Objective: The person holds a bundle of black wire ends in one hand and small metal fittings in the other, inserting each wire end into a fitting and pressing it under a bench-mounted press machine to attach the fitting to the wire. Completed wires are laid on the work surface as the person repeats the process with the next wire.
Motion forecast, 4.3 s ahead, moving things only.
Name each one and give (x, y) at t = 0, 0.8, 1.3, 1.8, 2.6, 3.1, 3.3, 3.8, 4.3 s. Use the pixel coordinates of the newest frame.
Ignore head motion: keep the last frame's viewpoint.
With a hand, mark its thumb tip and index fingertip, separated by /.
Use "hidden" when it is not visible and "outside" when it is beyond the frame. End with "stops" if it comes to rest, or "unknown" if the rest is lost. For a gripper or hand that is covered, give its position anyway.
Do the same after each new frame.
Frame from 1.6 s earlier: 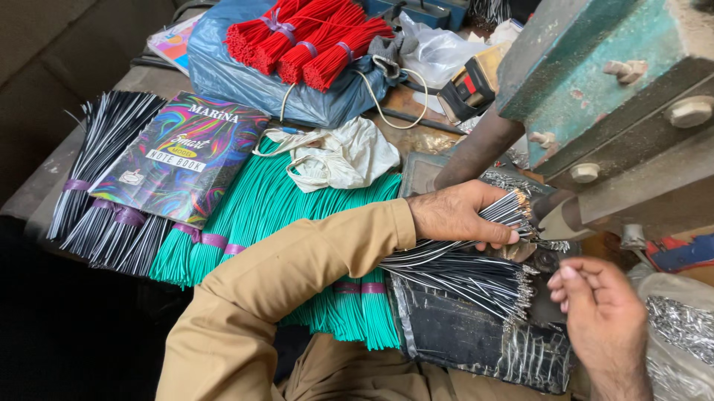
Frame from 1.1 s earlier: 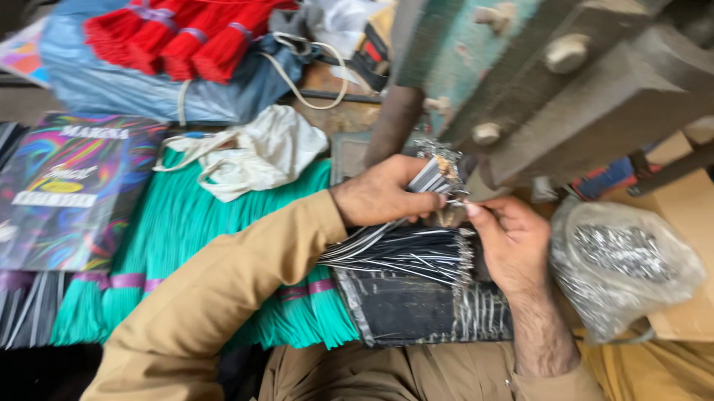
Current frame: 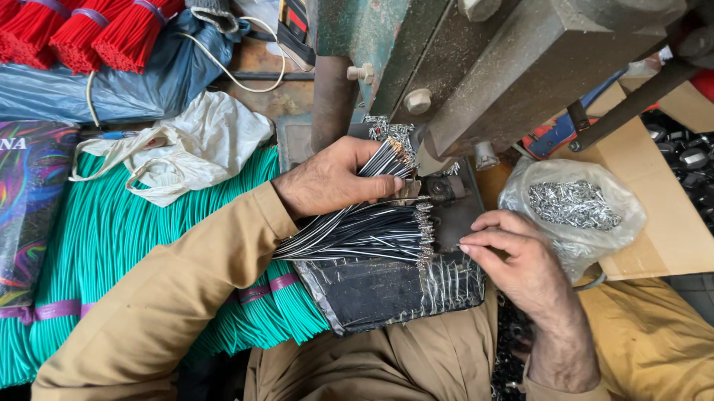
bundle of black wires with white stripes: (377, 170) (373, 161) (372, 160) (370, 157) (372, 159) (374, 157) (383, 159) (384, 155) (381, 153)
left hand: (400, 188)/(401, 186) (395, 182)/(401, 178) (397, 183)/(400, 179) (394, 179)/(398, 176) (390, 179)/(393, 178) (394, 183)/(395, 177) (400, 190)/(400, 179) (401, 179)/(405, 169) (400, 178)/(404, 172)
right hand: (470, 251)/(467, 240) (425, 181)/(423, 174) (427, 190)/(424, 182) (460, 246)/(456, 238) (420, 180)/(418, 175) (431, 193)/(427, 181) (508, 196)/(505, 183) (512, 207)/(508, 195) (465, 220)/(462, 209)

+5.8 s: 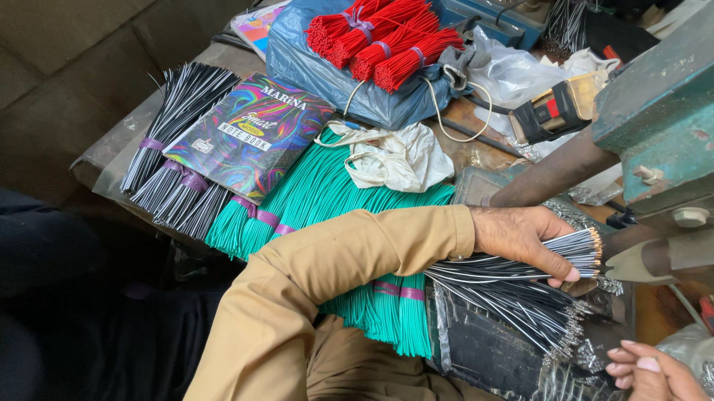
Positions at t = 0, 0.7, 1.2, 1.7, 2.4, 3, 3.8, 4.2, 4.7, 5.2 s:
bundle of black wires with white stripes: (564, 252) (562, 248) (567, 246) (566, 250) (546, 246) (540, 250) stops
small metal fitting: hidden hidden hidden hidden hidden hidden hidden (589, 304) (555, 285) (554, 284)
left hand: (573, 279)/(577, 281) (575, 273)/(578, 274) (577, 271)/(578, 275) (572, 276)/(574, 276) (557, 273)/(555, 275) (554, 278)/(554, 280) (550, 278)/(544, 281) (548, 279)/(547, 279) (549, 277)/(556, 278) (549, 278)/(547, 280)
right hand: (628, 337)/(612, 320) (640, 346)/(638, 346) (619, 357)/(617, 348) (608, 370)/(607, 359) (597, 300)/(600, 294) (571, 294)/(571, 291) (575, 358)/(580, 344) (600, 319)/(597, 309) (566, 296)/(568, 293) (567, 297)/(567, 293)

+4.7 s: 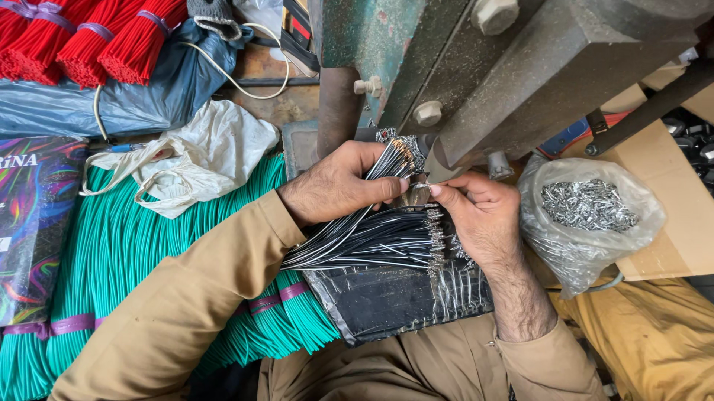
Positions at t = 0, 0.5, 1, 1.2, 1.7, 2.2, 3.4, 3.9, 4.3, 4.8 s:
small metal fitting: hidden hidden hidden hidden hidden hidden hidden (459, 200) (420, 191) (418, 193)
left hand: (406, 189)/(415, 183) (406, 189)/(408, 191) (407, 203)/(406, 198) (408, 202)/(408, 196) (408, 203)/(413, 193) (408, 205)/(409, 194) (401, 197)/(403, 197) (402, 199)/(410, 194) stops
right hand: (435, 190)/(436, 186) (434, 192)/(433, 188) (523, 117)/(525, 110) (513, 35)/(507, 19) (528, 45)/(513, 28) (511, 55)/(500, 42) (479, 233)/(479, 225) (472, 207)/(471, 197) (435, 195)/(436, 189) (431, 199)/(429, 194)

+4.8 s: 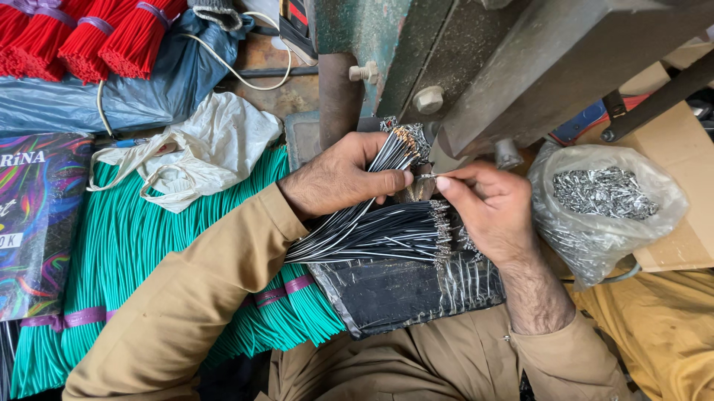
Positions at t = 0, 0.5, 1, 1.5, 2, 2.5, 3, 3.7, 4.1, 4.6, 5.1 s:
right hand: (441, 182)/(440, 176) (469, 214)/(465, 206) (449, 177)/(446, 174) (441, 181)/(441, 178) (475, 231)/(467, 223) (447, 180)/(447, 176) (443, 185)/(441, 180) (483, 258)/(482, 256) (468, 230)/(468, 222) (448, 180)/(450, 172) (445, 184)/(443, 179)

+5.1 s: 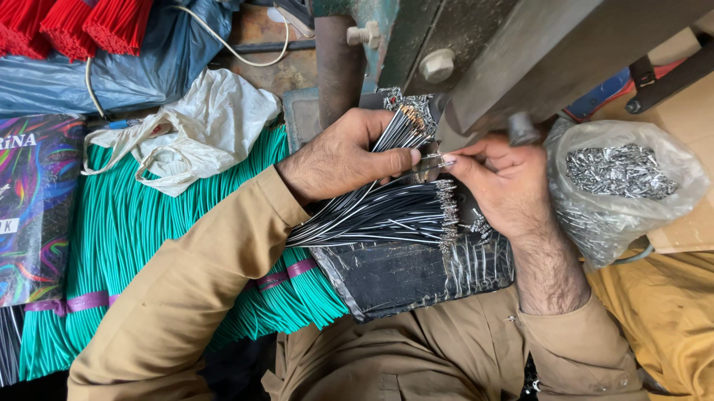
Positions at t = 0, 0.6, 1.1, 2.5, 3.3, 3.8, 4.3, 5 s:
right hand: (453, 161)/(451, 155) (486, 196)/(484, 184) (452, 156)/(453, 152) (460, 160)/(459, 154) (477, 196)/(474, 185) (478, 185)/(476, 175) (448, 161)/(447, 155) (480, 232)/(478, 220)

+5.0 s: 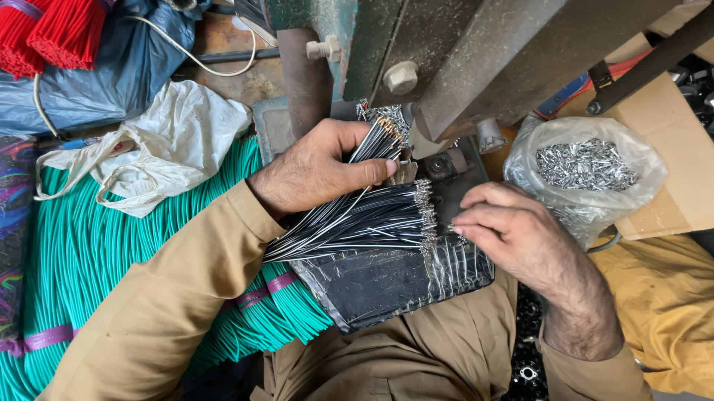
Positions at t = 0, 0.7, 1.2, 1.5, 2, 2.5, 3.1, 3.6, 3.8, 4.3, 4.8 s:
small metal fitting: (452, 227) (423, 161) (410, 162) (410, 162) hidden hidden hidden hidden hidden hidden hidden
right hand: (461, 233)/(458, 221) (444, 170)/(440, 161) (424, 165)/(424, 159) (427, 173)/(427, 163) (457, 223)/(458, 212) (438, 166)/(437, 162) (423, 168)/(421, 161) (452, 213)/(455, 202) (449, 175)/(443, 169) (427, 165)/(430, 165) (470, 232)/(456, 217)

